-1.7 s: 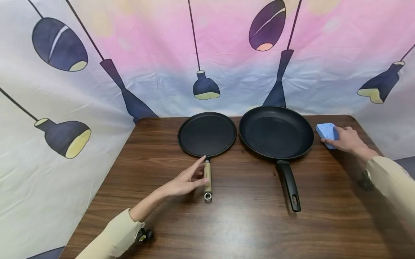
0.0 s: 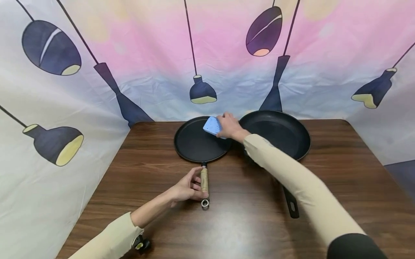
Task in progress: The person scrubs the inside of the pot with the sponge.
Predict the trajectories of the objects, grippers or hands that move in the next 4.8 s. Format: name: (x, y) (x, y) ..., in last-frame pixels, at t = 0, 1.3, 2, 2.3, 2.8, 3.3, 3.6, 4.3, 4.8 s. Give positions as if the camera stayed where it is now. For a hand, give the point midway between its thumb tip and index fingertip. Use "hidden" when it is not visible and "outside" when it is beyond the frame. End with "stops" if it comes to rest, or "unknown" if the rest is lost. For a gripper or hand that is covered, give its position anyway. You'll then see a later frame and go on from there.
blue sponge: (213, 127) (206, 146) (185, 142) (186, 133) (201, 125) (211, 126) (214, 131) (213, 144) (205, 149)
right hand: (211, 126) (202, 149) (181, 145) (182, 135) (197, 127) (209, 127) (210, 134) (210, 147) (203, 152)

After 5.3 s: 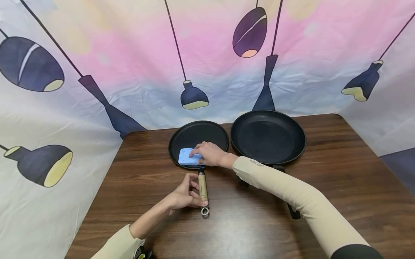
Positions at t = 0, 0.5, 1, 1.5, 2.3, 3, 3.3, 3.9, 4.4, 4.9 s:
blue sponge: (190, 157) (179, 146) (183, 135) (201, 126) (212, 140) (191, 158) (183, 153) (186, 133) (206, 132) (208, 146)
right hand: (188, 161) (176, 149) (180, 138) (199, 127) (206, 143) (188, 161) (179, 157) (182, 134) (202, 135) (204, 149)

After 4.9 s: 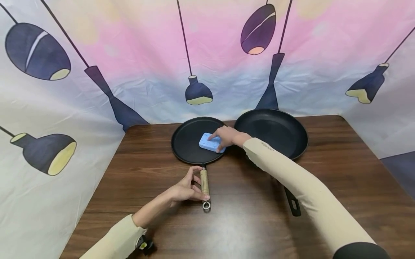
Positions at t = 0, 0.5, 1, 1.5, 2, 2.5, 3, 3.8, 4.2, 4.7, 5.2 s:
blue sponge: (211, 142) (195, 152) (197, 127) (188, 137) (188, 134) (192, 131) (188, 150) (196, 134) (192, 153) (204, 126) (201, 132)
right hand: (206, 145) (192, 155) (192, 131) (185, 138) (186, 136) (187, 135) (185, 154) (193, 136) (190, 157) (200, 129) (199, 136)

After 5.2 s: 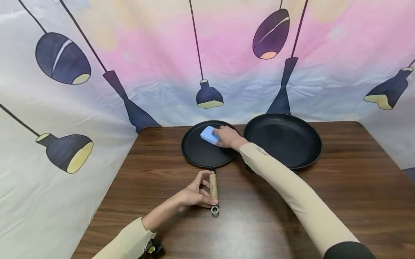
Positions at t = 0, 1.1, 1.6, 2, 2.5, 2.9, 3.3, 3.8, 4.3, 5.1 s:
blue sponge: (211, 135) (217, 130) (203, 156) (214, 137) (213, 148) (209, 148) (219, 133) (211, 155) (214, 143) (217, 151)
right hand: (209, 139) (214, 133) (203, 161) (211, 141) (212, 152) (207, 151) (217, 136) (210, 160) (213, 145) (216, 155)

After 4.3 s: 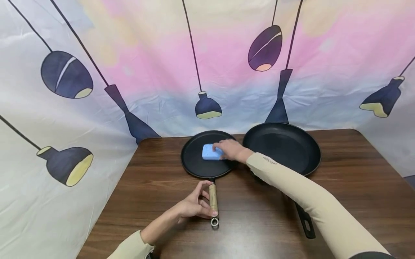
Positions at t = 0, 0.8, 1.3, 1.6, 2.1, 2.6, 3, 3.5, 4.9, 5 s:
blue sponge: (213, 152) (216, 160) (200, 164) (192, 153) (209, 137) (219, 143) (218, 157) (196, 159) (194, 148) (195, 147)
right hand: (212, 154) (215, 164) (198, 168) (190, 156) (207, 139) (217, 145) (216, 161) (194, 162) (193, 149) (195, 148)

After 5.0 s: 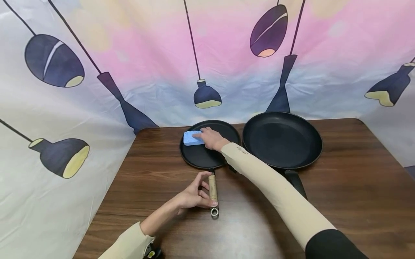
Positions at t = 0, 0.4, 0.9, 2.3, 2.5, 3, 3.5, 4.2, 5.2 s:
blue sponge: (194, 138) (199, 153) (196, 138) (201, 134) (203, 144) (205, 149) (202, 133) (211, 153) (216, 153)
right hand: (194, 140) (199, 152) (195, 141) (199, 137) (202, 147) (205, 151) (201, 138) (211, 155) (217, 156)

